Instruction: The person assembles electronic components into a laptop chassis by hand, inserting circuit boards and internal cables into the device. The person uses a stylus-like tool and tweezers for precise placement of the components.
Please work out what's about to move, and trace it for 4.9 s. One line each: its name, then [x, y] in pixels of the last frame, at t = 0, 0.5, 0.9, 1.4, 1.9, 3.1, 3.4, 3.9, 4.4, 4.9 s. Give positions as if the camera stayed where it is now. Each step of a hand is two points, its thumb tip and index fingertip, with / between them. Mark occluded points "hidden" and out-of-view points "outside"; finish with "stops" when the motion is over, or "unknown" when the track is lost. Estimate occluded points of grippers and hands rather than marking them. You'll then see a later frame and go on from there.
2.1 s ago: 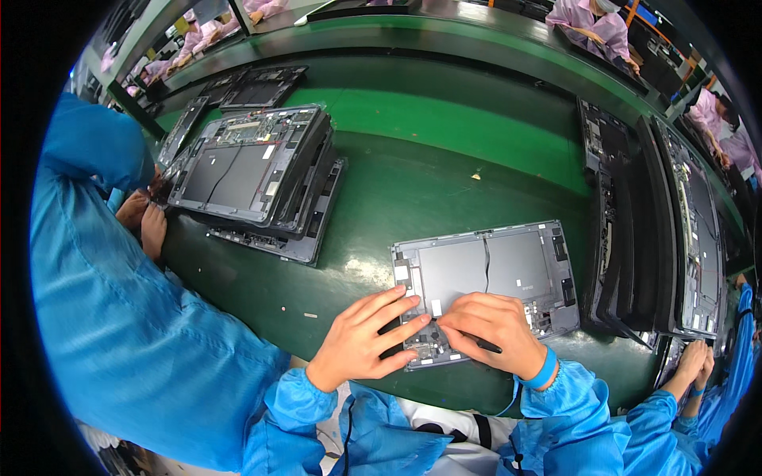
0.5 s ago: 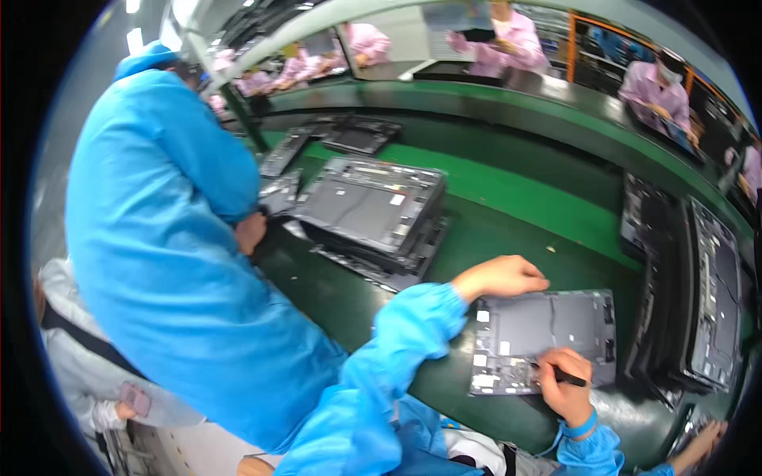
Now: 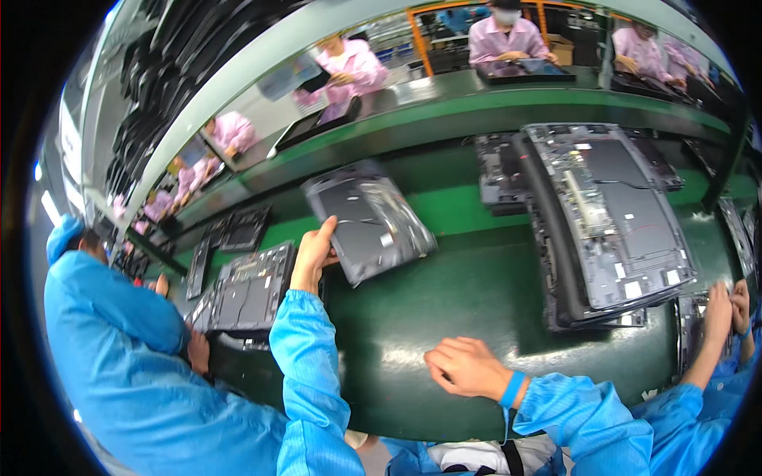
gray laptop chassis: [369, 223] [287, 234] stops
gray laptop chassis: [505, 170] [505, 170] [508, 156] [381, 200] [399, 347] [424, 343] [413, 343] [433, 336] [432, 340] [440, 339]
black tweezers: [444, 374] [432, 385] [457, 371] [491, 350] [527, 324] [472, 401] [475, 380] [471, 386] [470, 392] [471, 396]
left hand: [336, 219]/[343, 236] [451, 197]/[428, 197] [490, 181]/[467, 182] [396, 226]/[390, 218] [481, 419]/[477, 384] [433, 385]/[428, 379] [428, 371]/[421, 361] [427, 390]/[427, 376] [426, 398]/[425, 377] [411, 405]/[414, 391]
right hand: [433, 366]/[438, 364] [442, 358]/[441, 355] [441, 367]/[433, 358] [445, 331]/[439, 326] [507, 310]/[502, 311] [456, 389]/[451, 381] [459, 377]/[457, 370] [455, 380]/[448, 371] stops

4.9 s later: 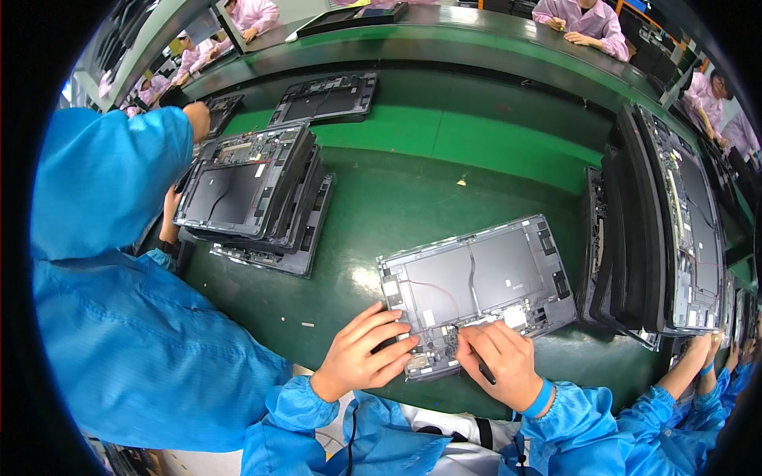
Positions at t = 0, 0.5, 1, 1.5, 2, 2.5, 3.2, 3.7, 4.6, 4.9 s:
black tweezers: [481, 363] [481, 361] [442, 299] [443, 288] [437, 259] [438, 260] [450, 306] [464, 309] [457, 325] [461, 321]
left hand: [406, 355]/[416, 341] [398, 356]/[413, 347] [401, 316]/[400, 297] [399, 317]/[403, 295] [395, 311]/[397, 293] [399, 312]/[400, 295] [403, 315]/[407, 288] [412, 345]/[424, 311] [409, 340]/[419, 316] [405, 333]/[418, 315]
right hand: [463, 345]/[464, 335] [463, 344]/[464, 337] [433, 293]/[432, 279] [443, 280]/[428, 267] [412, 265]/[408, 259] [415, 276]/[415, 268] [428, 304]/[431, 303] [434, 307]/[439, 304] [430, 321]/[429, 315] [430, 322]/[427, 314]

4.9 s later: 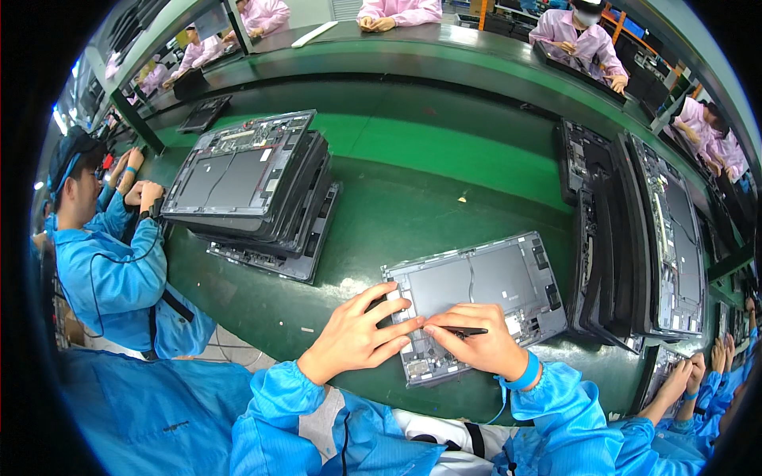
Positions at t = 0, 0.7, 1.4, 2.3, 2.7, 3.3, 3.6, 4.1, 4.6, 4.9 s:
gray laptop chassis: [475, 305] [475, 307] [471, 308] [472, 305] [462, 174] [390, 114] stops
gray laptop chassis: [586, 157] [586, 157] [586, 157] [586, 157] [586, 157] [586, 157] [588, 144] [571, 140] [498, 391] [496, 354]
black tweezers: [460, 330] [458, 331] [485, 330] [515, 341] [484, 339] [465, 328] [496, 324] [532, 336] [550, 290] [570, 293]
left hand: [404, 341]/[417, 324] [407, 356]/[423, 333] [403, 357]/[422, 337] [495, 245]/[478, 244] [425, 130]/[433, 142] [511, 147]/[472, 148] [543, 156]/[510, 146] [490, 156]/[483, 143] [497, 407]/[496, 375] [447, 398]/[427, 345]
right hand: [430, 330]/[427, 322] [433, 334]/[434, 330] [455, 333]/[456, 329] [487, 321]/[487, 320] [464, 325]/[464, 321] [447, 322]/[449, 320] [472, 318]/[474, 314] [511, 307]/[503, 302] [537, 272]/[532, 274] [547, 281]/[543, 282]

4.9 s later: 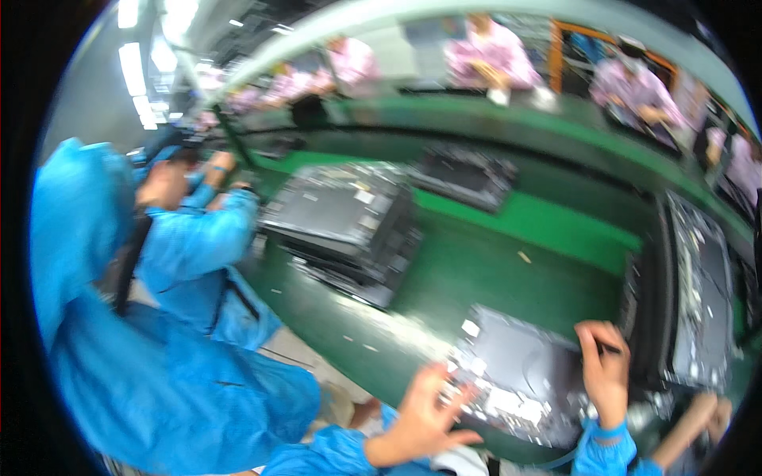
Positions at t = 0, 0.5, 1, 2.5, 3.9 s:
gray laptop chassis: [520, 375] [515, 372] [500, 359] [496, 344] [497, 349]
black tweezers: [605, 346] [578, 354] [593, 396] [475, 420] [493, 407]
left hand: [476, 433]/[469, 377] [460, 434]/[447, 379] [437, 411]/[428, 372] [452, 385]/[454, 376] [417, 402]/[428, 391]
right hand: [585, 333]/[582, 336] [560, 345]/[559, 347] [572, 377]/[561, 377] [473, 401]/[473, 384] [479, 389]/[480, 380]

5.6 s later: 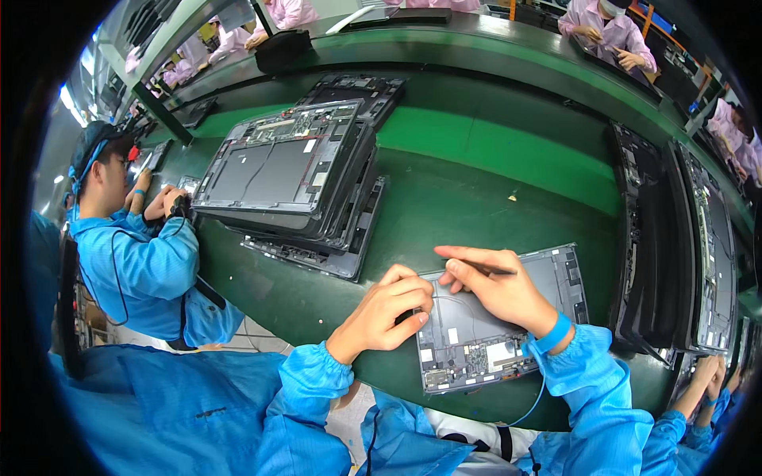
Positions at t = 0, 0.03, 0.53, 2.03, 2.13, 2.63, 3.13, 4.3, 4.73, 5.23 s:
black tweezers: [482, 267] [484, 271] [475, 278] [479, 298] [483, 309] [489, 328] [495, 327] [492, 347] [517, 346] [508, 350]
left hand: [422, 319]/[423, 312] [423, 320]/[423, 313] [412, 322]/[416, 313] [430, 323]/[436, 295] [428, 321]/[437, 293] [437, 342]/[447, 313] [431, 352]/[443, 325] [439, 372]/[447, 345] [433, 364]/[443, 342] [435, 359]/[444, 342]
right hand: [448, 273]/[441, 258] [445, 270]/[437, 258] [440, 291]/[441, 284] [446, 297]/[447, 293] [450, 308]/[452, 305] [452, 327]/[455, 322] [454, 334]/[458, 331] [457, 345]/[458, 342] [483, 339]/[486, 336] [482, 339]/[487, 339]

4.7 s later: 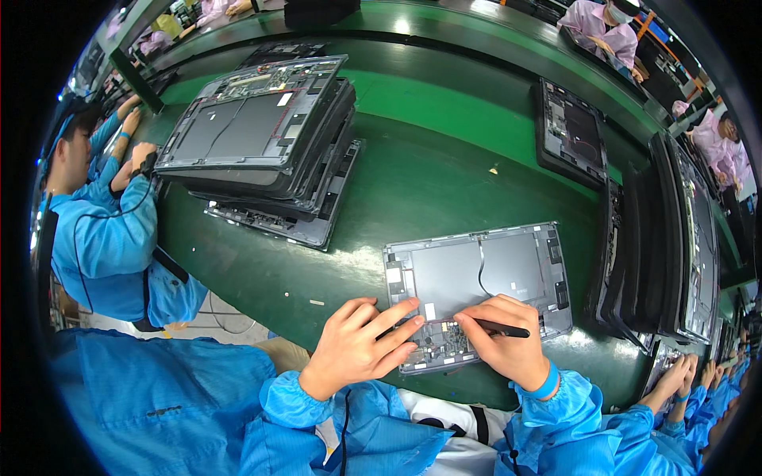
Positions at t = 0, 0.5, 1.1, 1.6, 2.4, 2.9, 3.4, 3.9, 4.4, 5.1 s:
gray laptop chassis: [477, 295] [482, 294] [477, 283] [391, 84] [383, 73] stops
gray laptop chassis: [571, 132] [571, 132] [571, 132] [571, 132] [576, 135] [494, 290] [492, 287] [492, 280] stops
black tweezers: [498, 327] [488, 332] [491, 362] [504, 296] [540, 298] [586, 272] [587, 249] [488, 335] [465, 363] [493, 328]
left hand: [408, 346]/[418, 322] [411, 340]/[420, 322] [468, 257]/[449, 248] [378, 73]/[374, 77] [512, 125]/[503, 105] [479, 415]/[503, 406] [442, 357]/[433, 317] [434, 318]/[432, 305] [434, 324]/[435, 317] [438, 310]/[432, 305]
right hand: [461, 319]/[464, 317] [461, 319]/[466, 319] [457, 349]/[473, 336] [491, 288]/[489, 282] [523, 279]/[528, 260] [572, 248]/[563, 247] [562, 237]/[556, 236] [460, 327]/[462, 316] [456, 341]/[459, 323] [467, 317]/[471, 314]

